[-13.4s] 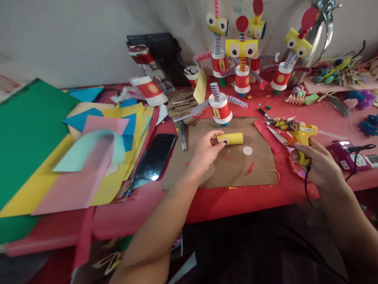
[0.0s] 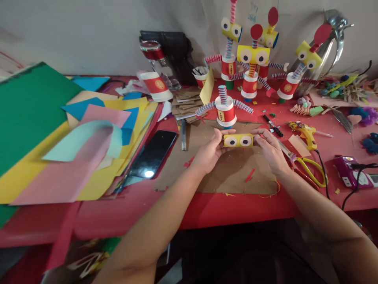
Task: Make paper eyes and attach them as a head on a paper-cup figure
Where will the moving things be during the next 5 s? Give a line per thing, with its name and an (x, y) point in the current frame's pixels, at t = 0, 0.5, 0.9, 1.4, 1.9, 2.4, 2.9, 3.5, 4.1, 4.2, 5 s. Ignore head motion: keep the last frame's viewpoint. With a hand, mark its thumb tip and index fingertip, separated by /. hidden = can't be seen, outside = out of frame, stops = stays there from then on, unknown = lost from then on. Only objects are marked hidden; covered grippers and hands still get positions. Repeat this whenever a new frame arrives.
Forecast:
round white paper eye with black pupil: (246, 141) (248, 143) (246, 143) (242, 139) (245, 137) (247, 141) (246, 142) (248, 142) (245, 137) (245, 136) (253, 138)
left hand: (221, 126)/(235, 134) (240, 145)/(237, 137) (239, 144)/(236, 134) (229, 136)/(233, 126) (237, 146)/(228, 138) (240, 145)/(235, 145) (240, 145)/(235, 146) (241, 149)/(236, 145) (241, 145)/(234, 141) (241, 144)/(235, 140) (244, 143)/(242, 145)
right hand: (254, 135)/(252, 137) (243, 143)/(249, 135) (240, 148)/(247, 135) (248, 141)/(250, 134) (252, 140)/(253, 133) (246, 141)/(250, 136) (244, 144)/(248, 137) (247, 140)/(250, 136) (258, 135)/(257, 135) (250, 142)/(252, 137) (242, 144)/(246, 146)

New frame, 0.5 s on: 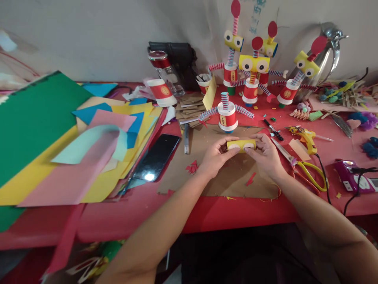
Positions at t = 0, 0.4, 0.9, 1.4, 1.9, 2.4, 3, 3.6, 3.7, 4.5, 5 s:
left hand: (241, 149)/(238, 141) (240, 148)/(237, 138) (231, 141)/(235, 131) (238, 150)/(229, 142) (241, 149)/(237, 149) (241, 149)/(236, 149) (242, 153)/(238, 149) (242, 149)/(235, 145) (243, 148)/(236, 144) (245, 147)/(243, 149) (244, 147)/(242, 148)
right hand: (244, 147)/(250, 140) (241, 152)/(248, 139) (249, 145)/(251, 138) (253, 144)/(254, 138) (247, 145)/(251, 140) (245, 148)/(248, 141) (248, 144)/(250, 141) (258, 139)/(258, 139) (251, 146)/(253, 141) (243, 148)/(247, 150) (242, 148)/(247, 152)

